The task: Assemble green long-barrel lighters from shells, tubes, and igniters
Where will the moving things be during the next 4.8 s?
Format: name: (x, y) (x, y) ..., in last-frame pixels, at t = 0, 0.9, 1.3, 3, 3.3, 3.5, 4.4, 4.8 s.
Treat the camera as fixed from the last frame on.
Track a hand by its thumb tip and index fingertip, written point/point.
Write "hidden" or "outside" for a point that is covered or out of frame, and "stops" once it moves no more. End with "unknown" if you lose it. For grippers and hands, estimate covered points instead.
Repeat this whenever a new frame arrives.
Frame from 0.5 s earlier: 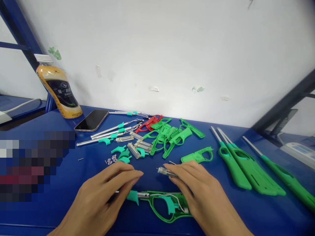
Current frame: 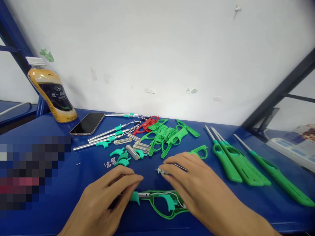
green long-barrel lighter body: (160, 199) (160, 199) (160, 199) (160, 199) (173, 199) (180, 199) (179, 202) (179, 203)
clear fuel tank: hidden hidden (167, 156) (160, 205) (193, 180) (202, 183) (196, 190) (194, 190)
right hand: (167, 173)/(158, 171) (140, 150)/(140, 140) (166, 161)/(172, 167) (169, 187)/(161, 197) (194, 179)/(188, 180) (205, 183)/(195, 181) (198, 182)/(192, 188) (196, 184)/(187, 186)

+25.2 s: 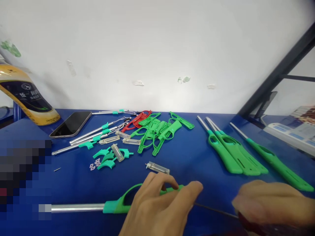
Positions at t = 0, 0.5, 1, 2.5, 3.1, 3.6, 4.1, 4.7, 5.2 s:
green long-barrel lighter body: (129, 202) (128, 203) (128, 203) (156, 198) stops
left hand: (174, 193)/(198, 183) (196, 212)/(195, 185) (191, 204)/(196, 184) (145, 208)/(164, 192) (145, 209)/(163, 193) (144, 208)/(162, 191) (165, 210)/(170, 187) (145, 205)/(163, 191) (145, 208)/(164, 192)

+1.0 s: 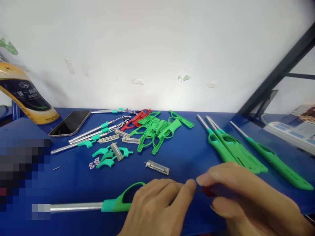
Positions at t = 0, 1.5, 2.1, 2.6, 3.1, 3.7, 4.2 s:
green long-barrel lighter body: (127, 201) (155, 197) stops
left hand: (190, 202)/(195, 182) (145, 206)/(163, 191) (144, 207)/(163, 191) (144, 206)/(162, 190) (164, 208)/(169, 186) (144, 203)/(162, 189) (144, 206)/(163, 191)

